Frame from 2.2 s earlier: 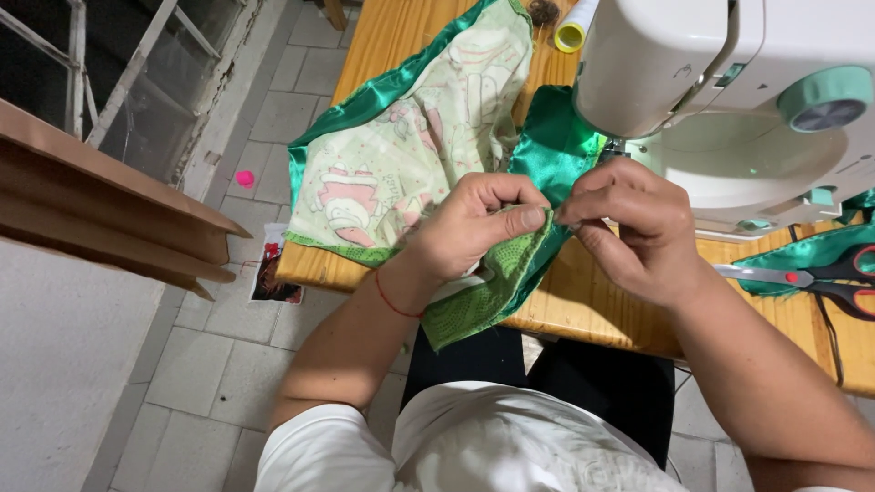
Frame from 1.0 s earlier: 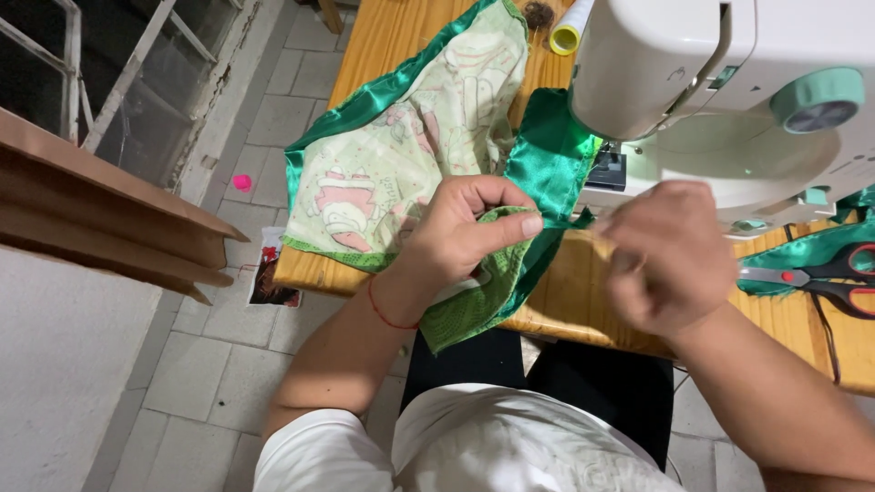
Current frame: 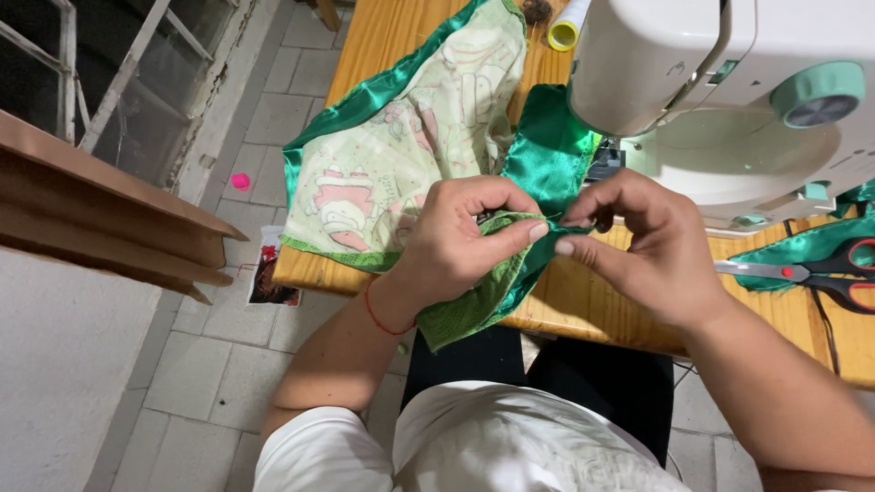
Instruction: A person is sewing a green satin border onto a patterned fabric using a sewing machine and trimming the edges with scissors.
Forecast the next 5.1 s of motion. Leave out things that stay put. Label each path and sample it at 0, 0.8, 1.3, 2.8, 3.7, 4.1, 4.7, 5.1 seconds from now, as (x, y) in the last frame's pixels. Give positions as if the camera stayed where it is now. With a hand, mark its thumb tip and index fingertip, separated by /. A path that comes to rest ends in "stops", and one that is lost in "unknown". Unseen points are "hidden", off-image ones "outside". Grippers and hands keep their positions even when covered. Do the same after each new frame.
left hand: (543, 222)/(535, 229) (541, 217)/(551, 221) (546, 220)/(546, 222) (553, 209)/(540, 216) (548, 213)/(571, 206) (546, 198)/(564, 192) (561, 185)/(566, 202) (564, 188)/(564, 204)
right hand: (557, 243)/(575, 221) (575, 221)/(563, 220) (596, 218)/(564, 218) (572, 209)/(579, 217) (566, 223)/(569, 200) (558, 231)/(572, 187) (592, 214)/(587, 189) (578, 238)/(605, 209)

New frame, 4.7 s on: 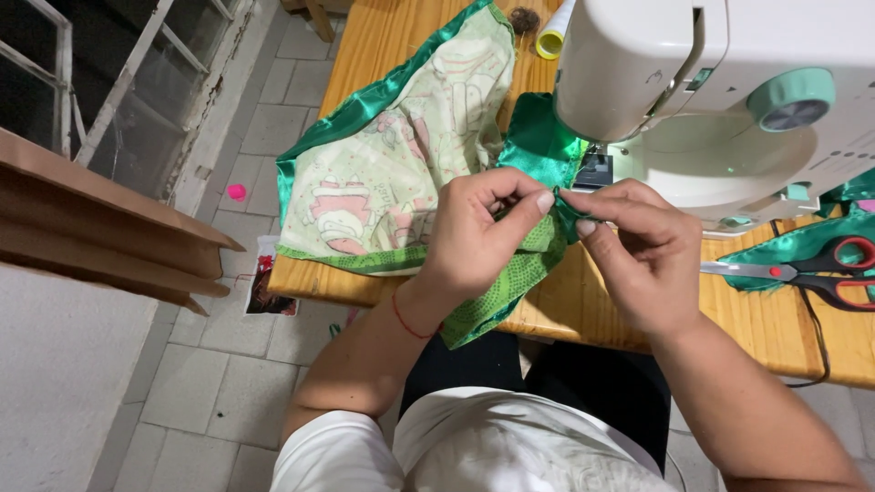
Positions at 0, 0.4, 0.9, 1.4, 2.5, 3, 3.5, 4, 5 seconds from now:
patterned fabric with green satin border: (427, 169) (429, 169) (435, 152) (332, 240) (474, 270) (467, 277) (506, 273) (466, 267) (500, 294)
left hand: (548, 192)/(554, 209) (551, 195)/(551, 210) (474, 222)/(487, 207) (43, 159)/(74, 144) (445, 141)/(452, 148) (543, 160)/(542, 160) (596, 161)/(580, 179) (653, 239)/(577, 193) (570, 174)/(564, 177)
right hand: (580, 220)/(574, 196) (567, 244)/(593, 215) (524, 379)/(513, 311) (493, 375)/(503, 374) (502, 180)/(490, 141) (553, 193)/(523, 194) (593, 188)/(591, 171) (602, 184)/(610, 180) (594, 190)/(603, 162)

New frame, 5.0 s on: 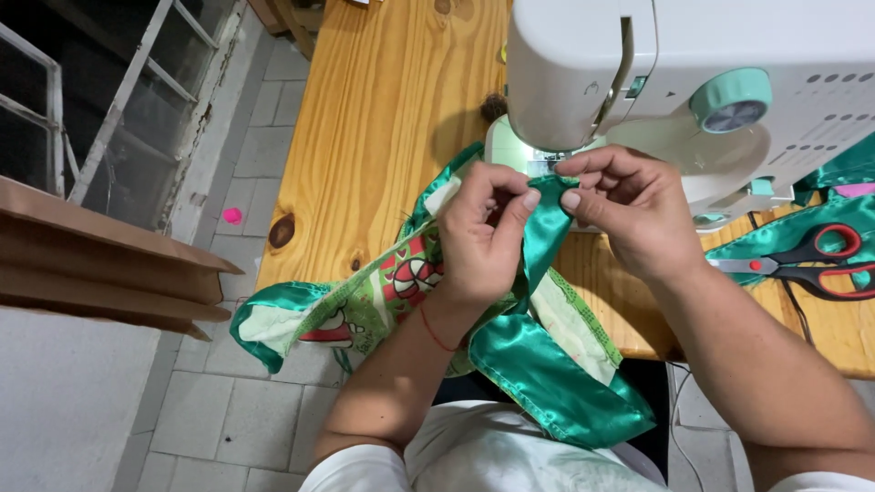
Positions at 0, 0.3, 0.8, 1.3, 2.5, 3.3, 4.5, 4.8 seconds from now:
left hand: (529, 189)/(522, 192) (542, 195)/(503, 165) (516, 183)/(511, 170) (534, 183)/(519, 160) (528, 182)/(529, 182) (547, 194)/(542, 195) (546, 186)/(536, 187) (538, 180)/(531, 186)
right hand: (559, 200)/(566, 171) (560, 196)/(569, 170) (556, 200)/(563, 172) (554, 199)/(557, 176) (565, 187)/(575, 162) (530, 209)/(552, 191) (571, 186)/(578, 188) (554, 182)/(560, 171)

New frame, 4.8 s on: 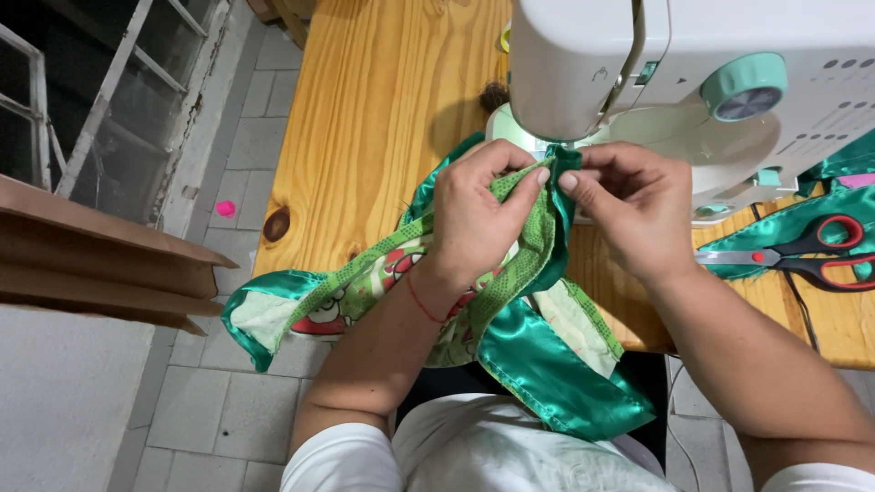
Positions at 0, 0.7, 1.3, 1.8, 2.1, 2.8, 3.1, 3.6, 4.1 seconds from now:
left hand: (541, 170)/(534, 177) (539, 174)/(537, 173) (549, 178)/(534, 181) (539, 176)/(541, 184) (532, 170)/(542, 183) (534, 165)/(537, 181) (547, 167)/(549, 173) (556, 161)/(534, 156) (551, 163)/(525, 111)
right hand: (557, 172)/(563, 161) (563, 177)/(579, 162) (569, 178)/(581, 165) (555, 184)/(567, 175) (540, 190)/(545, 174) (547, 197)/(572, 183) (547, 200)/(566, 181) (567, 191)/(549, 177) (565, 178)/(553, 188)

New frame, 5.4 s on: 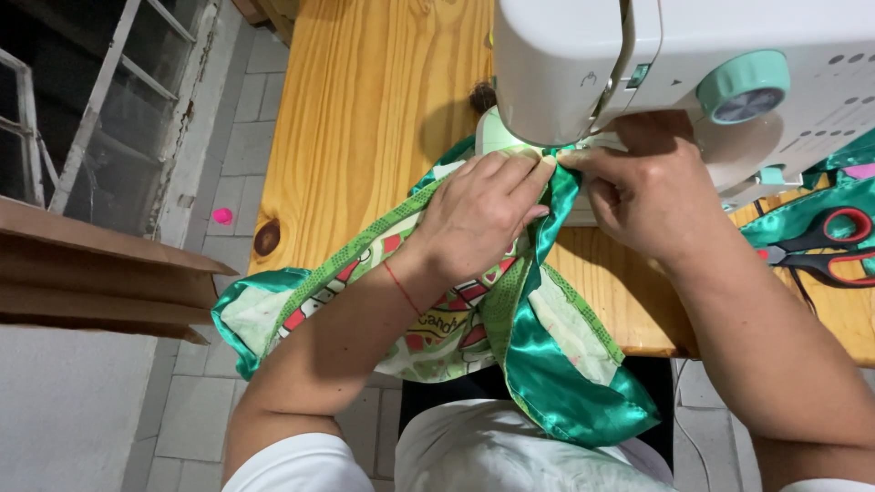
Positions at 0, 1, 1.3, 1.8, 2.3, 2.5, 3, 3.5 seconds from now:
patterned fabric with green satin border: (472, 298) (469, 296) (469, 298) (497, 274) (465, 288) (453, 275) (468, 265) (462, 271)
left hand: (546, 208)/(550, 160) (542, 206)/(547, 158) (547, 203)/(548, 162) (308, 252)/(310, 222) (253, 308)/(255, 321) (263, 138)/(278, 161) (364, 179)/(354, 163) (365, 189)/(359, 163)
right hand: (605, 172)/(565, 158) (630, 152)/(617, 129) (637, 165)/(609, 155) (624, 200)/(604, 181) (584, 206)/(580, 186) (570, 201)/(545, 192) (567, 197)/(535, 196) (572, 193)/(538, 193)

